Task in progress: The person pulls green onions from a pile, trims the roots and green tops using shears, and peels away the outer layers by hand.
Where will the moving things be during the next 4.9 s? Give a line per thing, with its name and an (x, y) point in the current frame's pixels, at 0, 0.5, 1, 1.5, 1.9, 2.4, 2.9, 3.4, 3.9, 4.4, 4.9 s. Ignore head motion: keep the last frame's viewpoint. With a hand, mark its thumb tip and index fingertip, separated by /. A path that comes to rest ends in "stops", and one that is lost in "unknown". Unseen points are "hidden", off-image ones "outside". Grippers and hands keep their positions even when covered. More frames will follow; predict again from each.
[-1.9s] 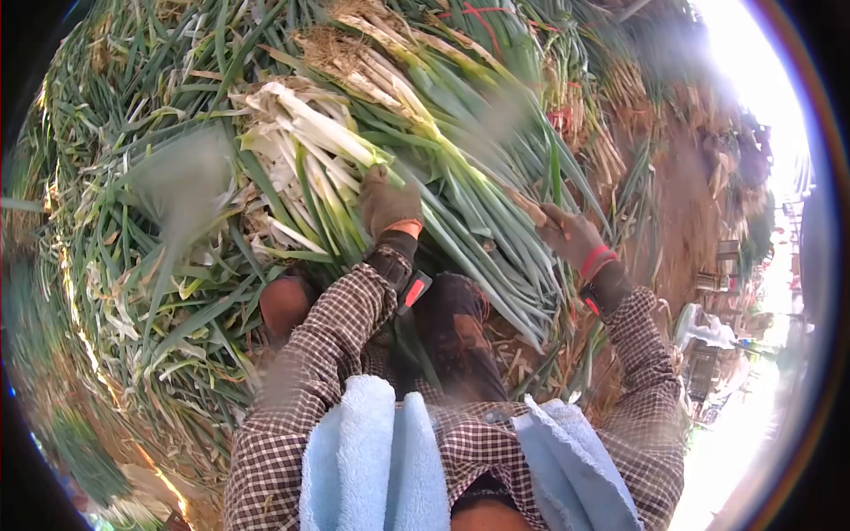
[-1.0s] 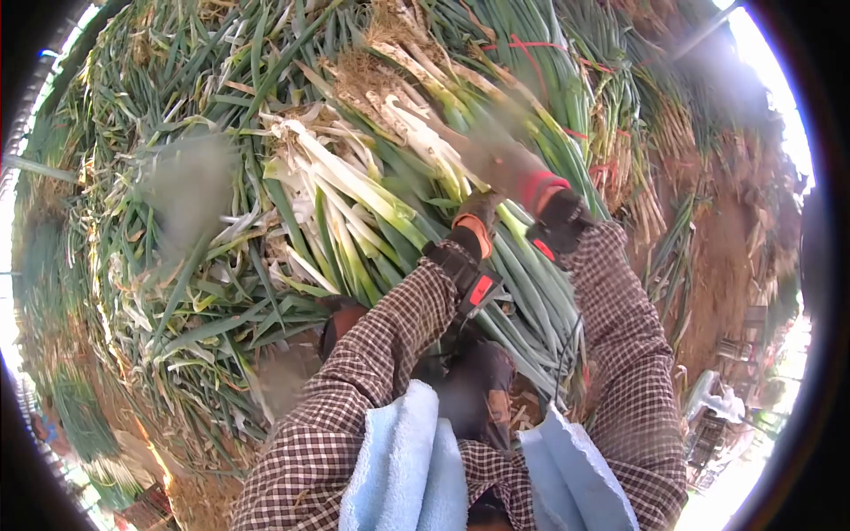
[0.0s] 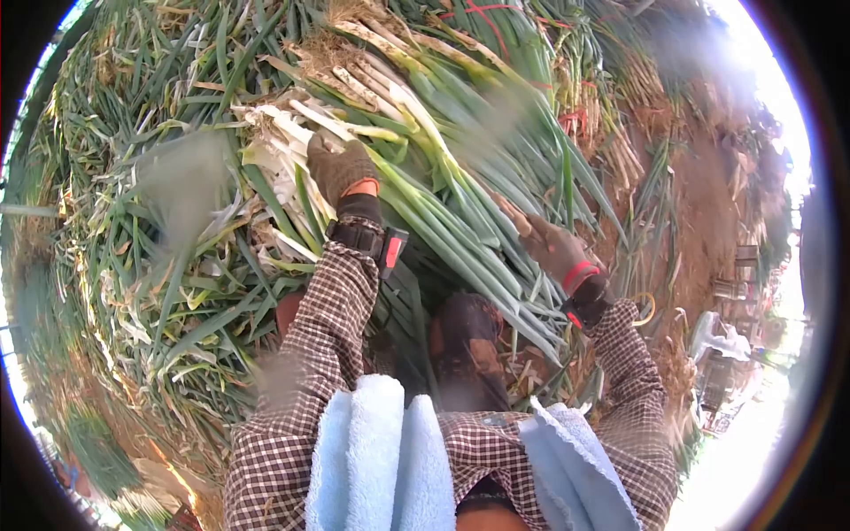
brown hand-held trimming tool: (514, 216) (444, 112) (469, 134) (431, 118) (511, 204) (433, 126) (506, 170) (452, 196) (399, 171) (365, 149) (390, 168)
green onion: (375, 159) (361, 141) (361, 141) hidden hidden hidden hidden hidden hidden hidden hidden
green onion: (445, 159) (436, 137) (416, 155) (406, 207) (373, 187) (375, 180) (375, 180) hidden hidden hidden hidden
green onion: hidden hidden hidden hidden hidden (429, 145) (435, 159) (408, 202) (398, 201) (393, 205) (399, 210)
left hand: (349, 139)/(321, 139) (456, 152)/(425, 144) (431, 155)/(428, 155) (426, 200)/(419, 195) (409, 193)/(355, 177) (448, 177)/(440, 176) (451, 161)/(447, 164) (425, 197)/(431, 203) (416, 198)/(423, 201) (407, 195)/(422, 197) (416, 196)/(420, 202)
right hand: (523, 240)/(527, 218) (455, 124)/(457, 118) (479, 149)/(476, 144) (450, 137)/(441, 143) (526, 229)/(525, 207) (436, 137)/(441, 128) (518, 192)/(514, 171) (468, 221)/(468, 204) (414, 185)/(419, 170) (379, 162)/(384, 154) (406, 183)/(406, 165)

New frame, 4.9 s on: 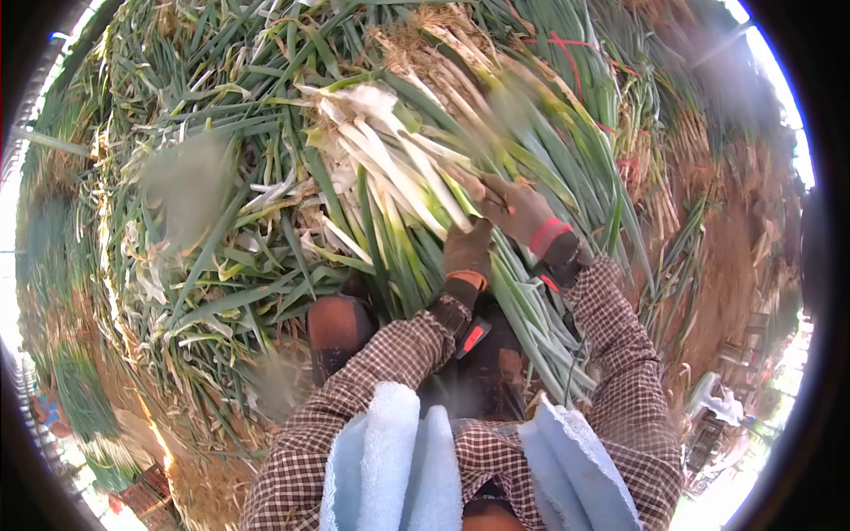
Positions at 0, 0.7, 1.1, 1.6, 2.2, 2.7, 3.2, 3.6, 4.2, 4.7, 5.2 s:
brown hand-held trimming tool: (469, 185) (551, 207) (525, 140) (575, 211) (498, 128) (508, 150) (481, 170) (551, 209) (551, 204) (520, 137) (579, 209)
green onion: hidden (502, 159) (503, 162) (524, 161) (491, 164) (478, 173) (481, 209) (452, 180) hidden hidden hidden
left hand: (484, 215)/(486, 222) (526, 204)/(521, 197) (523, 180)/(516, 186) (535, 177)/(534, 171) (506, 174)/(497, 166) (500, 169)/(506, 172) (487, 217)/(496, 224) (462, 191)/(450, 167) (497, 193)/(487, 186) (511, 180)/(498, 171) (504, 169)/(506, 170)
right hand: (482, 202)/(484, 184) (560, 228)/(561, 209) (534, 153)/(532, 142) (589, 235)/(588, 209) (514, 144)/(513, 136) (517, 167)/(515, 166) (493, 184)/(497, 180) (563, 226)/(561, 220) (561, 223)/(563, 216) (529, 153)/(527, 145) (596, 233)/(592, 213)

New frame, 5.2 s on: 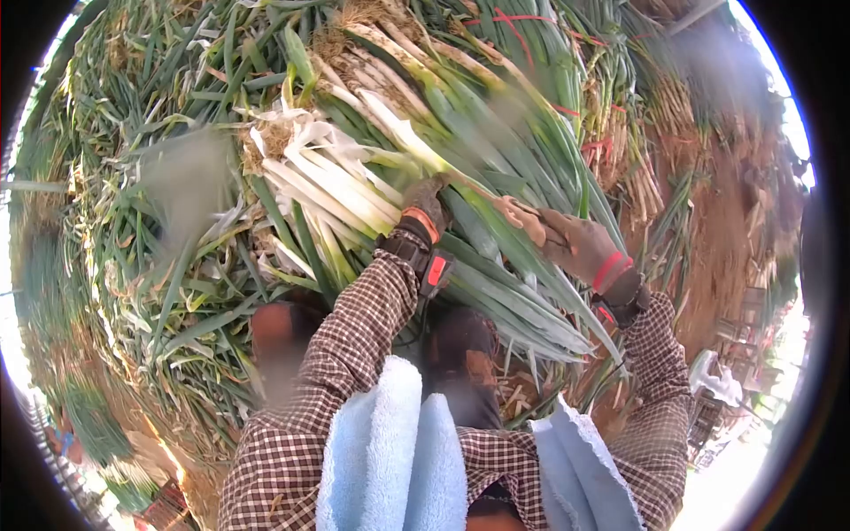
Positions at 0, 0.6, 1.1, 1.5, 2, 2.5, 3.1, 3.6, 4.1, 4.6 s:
brown hand-held trimming tool: (523, 218) (414, 118) (483, 231) (476, 304) (404, 214) (372, 168) (474, 187) (508, 217) (450, 163) (467, 160)
green onion: (436, 163) (424, 168) (408, 211) (400, 265) (392, 234) (362, 209) (375, 177) (368, 189) (376, 190) (375, 189)
left hand: (442, 174)/(447, 174) (420, 167)/(430, 163) (440, 226)/(424, 228) (437, 261)/(418, 267) (434, 242)/(426, 250) (393, 205)/(402, 206) (419, 192)/(414, 172) (426, 219)/(416, 212) (436, 202)/(426, 195) (430, 197)/(423, 194)
right hand: (545, 245)/(540, 220) (420, 133)/(431, 130) (496, 258)/(492, 228) (485, 342)/(488, 299) (414, 235)/(420, 220) (386, 187)/(390, 180) (481, 206)/(478, 193) (524, 245)/(525, 227) (462, 181)/(464, 168) (476, 174)/(474, 161)

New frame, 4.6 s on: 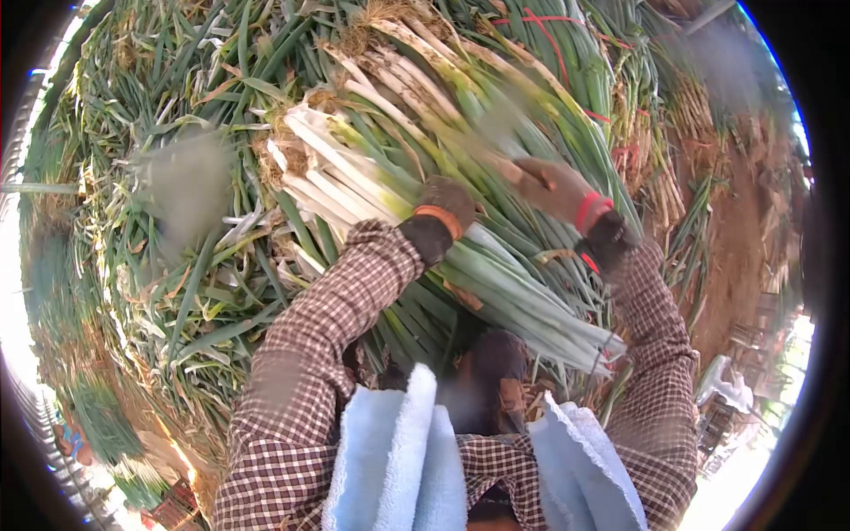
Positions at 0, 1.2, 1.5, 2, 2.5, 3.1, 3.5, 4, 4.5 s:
brown hand-held trimming tool: (505, 169) (522, 188) (546, 240) (494, 214) (438, 176) (471, 175) (418, 115) (462, 154) (427, 130)
green onion: (436, 150) (433, 160) (453, 184) (444, 208) (435, 206) (395, 195) (395, 186) (395, 196) (392, 197)
left hand: (462, 205)/(454, 202) (465, 192)/(470, 188) (472, 215)/(490, 205) (465, 236)/(474, 223) (457, 235)/(463, 225) (438, 218)/(438, 201) (443, 168)/(430, 148) (427, 170)/(415, 170) (418, 180)/(419, 175)
right hand: (515, 185)/(511, 170) (539, 213)/(533, 192) (564, 268)/(555, 236) (514, 240)/(506, 206) (460, 200)/(453, 170) (486, 197)/(485, 177) (424, 130)/(433, 126) (473, 170)/(475, 157) (439, 150)/(440, 134)

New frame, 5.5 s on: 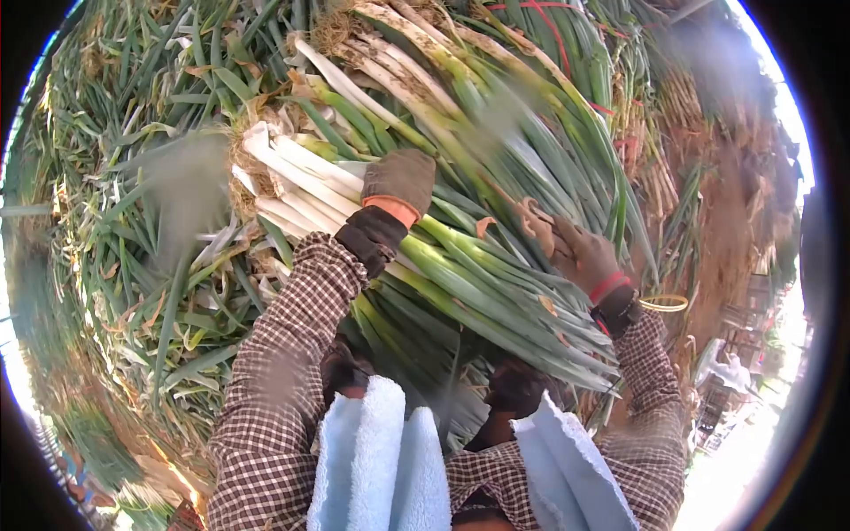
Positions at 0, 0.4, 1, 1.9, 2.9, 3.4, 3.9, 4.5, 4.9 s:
brown hand-held trimming tool: (535, 223) (491, 153) (470, 113) (371, 144) (546, 221) (527, 218) (528, 219) (480, 156) (468, 113)
green onion: hidden (440, 135) (447, 140) (412, 197) (420, 210) (421, 211) (419, 208) (419, 202) (419, 199)
left hand: (425, 179)/(418, 168) (458, 189)/(452, 174) (469, 148)/(449, 152) (430, 219)/(441, 214) (423, 190)/(432, 190) (422, 189)/(433, 192) (427, 192)/(437, 196) (435, 190)/(441, 198) (437, 200)/(440, 198)
right hand: (553, 254)/(556, 220) (506, 177)/(509, 159) (483, 128)/(487, 123) (392, 166)/(397, 156) (565, 251)/(574, 232) (543, 243)/(550, 219) (544, 249)/(549, 216) (496, 178)/(507, 159) (481, 130)/(486, 122)

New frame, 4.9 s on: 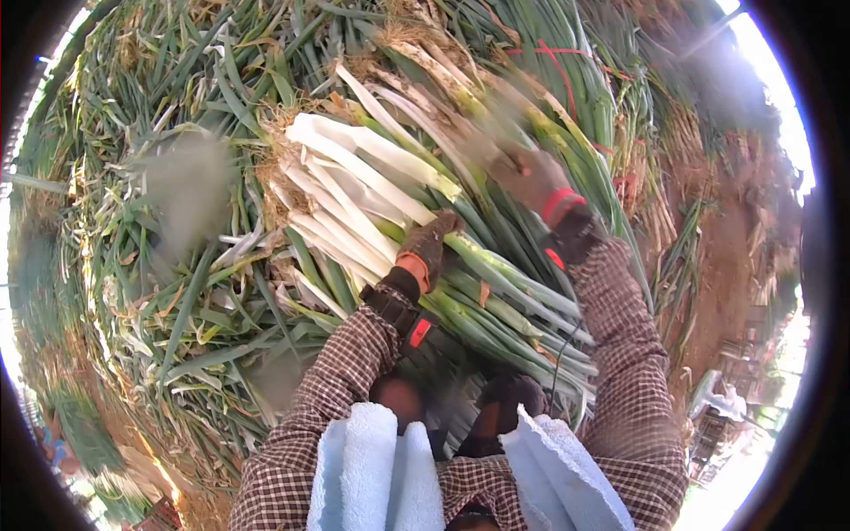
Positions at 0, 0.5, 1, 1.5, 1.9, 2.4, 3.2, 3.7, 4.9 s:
brown hand-held trimming tool: (483, 150) (530, 214) (543, 189) (541, 229) (501, 171) (433, 111) (432, 110) (467, 162) (578, 164)
green onion: (436, 223) (439, 225) (430, 174) (418, 200) (421, 204) (422, 202) (424, 198) (426, 197) (418, 189)
left hand: (451, 224)/(453, 223) (447, 217)/(454, 226) (478, 165)/(468, 160) (467, 211)/(442, 201) (467, 209)/(444, 197) (468, 206)/(445, 195) (471, 207)/(444, 187) (468, 201)/(453, 189) (511, 149)/(508, 141)
right hand: (494, 165)/(498, 158) (547, 236)/(555, 225) (549, 210)/(552, 193) (554, 253)/(562, 239) (512, 192)/(523, 182) (445, 123)/(458, 118) (449, 126)/(460, 113) (480, 179)/(485, 165) (585, 179)/(583, 167)

